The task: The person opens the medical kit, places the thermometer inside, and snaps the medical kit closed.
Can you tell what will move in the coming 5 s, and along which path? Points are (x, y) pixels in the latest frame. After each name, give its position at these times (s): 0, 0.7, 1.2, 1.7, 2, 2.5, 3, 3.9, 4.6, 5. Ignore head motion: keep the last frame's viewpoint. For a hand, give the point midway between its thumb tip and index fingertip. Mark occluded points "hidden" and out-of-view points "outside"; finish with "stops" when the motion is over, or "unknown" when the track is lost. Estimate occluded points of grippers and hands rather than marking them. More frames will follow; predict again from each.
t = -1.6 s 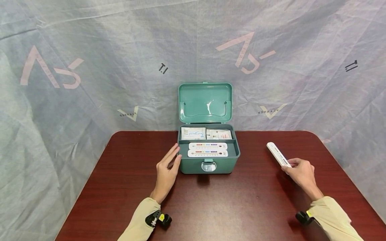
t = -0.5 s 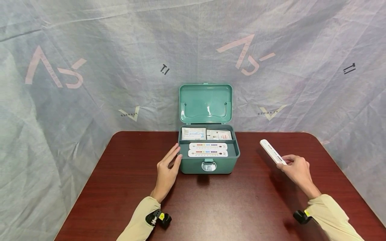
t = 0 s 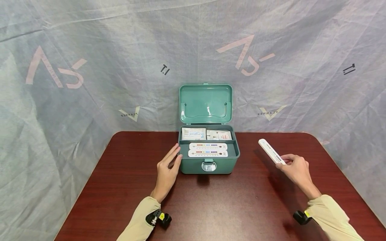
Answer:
thermometer in white case: (271, 152) (269, 152) (267, 151) (265, 151) (264, 150) (263, 150) (261, 149) (258, 149) (257, 148) (255, 147)
right hand: (280, 162) (277, 161) (275, 161) (273, 160) (273, 159) (271, 159) (270, 158) (268, 158) (266, 157) (265, 156)

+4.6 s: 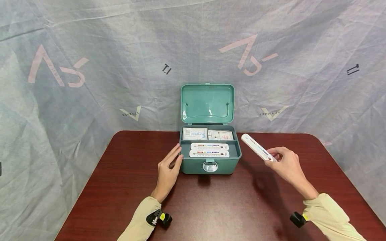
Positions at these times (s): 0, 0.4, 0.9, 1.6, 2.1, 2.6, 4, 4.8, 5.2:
thermometer in white case: (259, 149) (257, 148) (254, 147) (248, 147) (243, 146) (237, 145) (227, 144) (222, 143) (220, 144)
right hand: (268, 157) (267, 157) (263, 156) (258, 156) (253, 154) (248, 151) (239, 150) (234, 148) (231, 147)

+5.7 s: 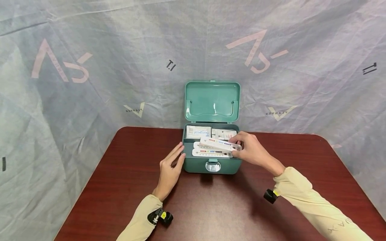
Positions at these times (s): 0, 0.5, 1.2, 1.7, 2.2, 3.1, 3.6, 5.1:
left hand: (184, 152) (184, 152) (184, 152) (184, 152) (184, 152) (181, 140) (177, 130) (174, 103)
right hand: (232, 148) (230, 149) (228, 150) (227, 148) (226, 149) (234, 141) (242, 132) (242, 101)

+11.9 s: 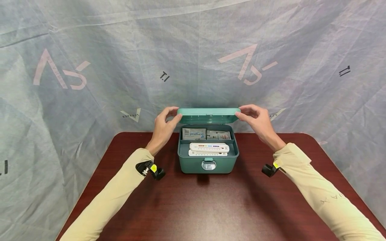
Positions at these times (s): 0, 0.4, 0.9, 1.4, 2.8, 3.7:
left hand: (181, 112) (181, 114) (181, 118) (181, 120) (182, 127) (182, 132)
right hand: (239, 112) (239, 115) (239, 118) (238, 120) (238, 127) (238, 130)

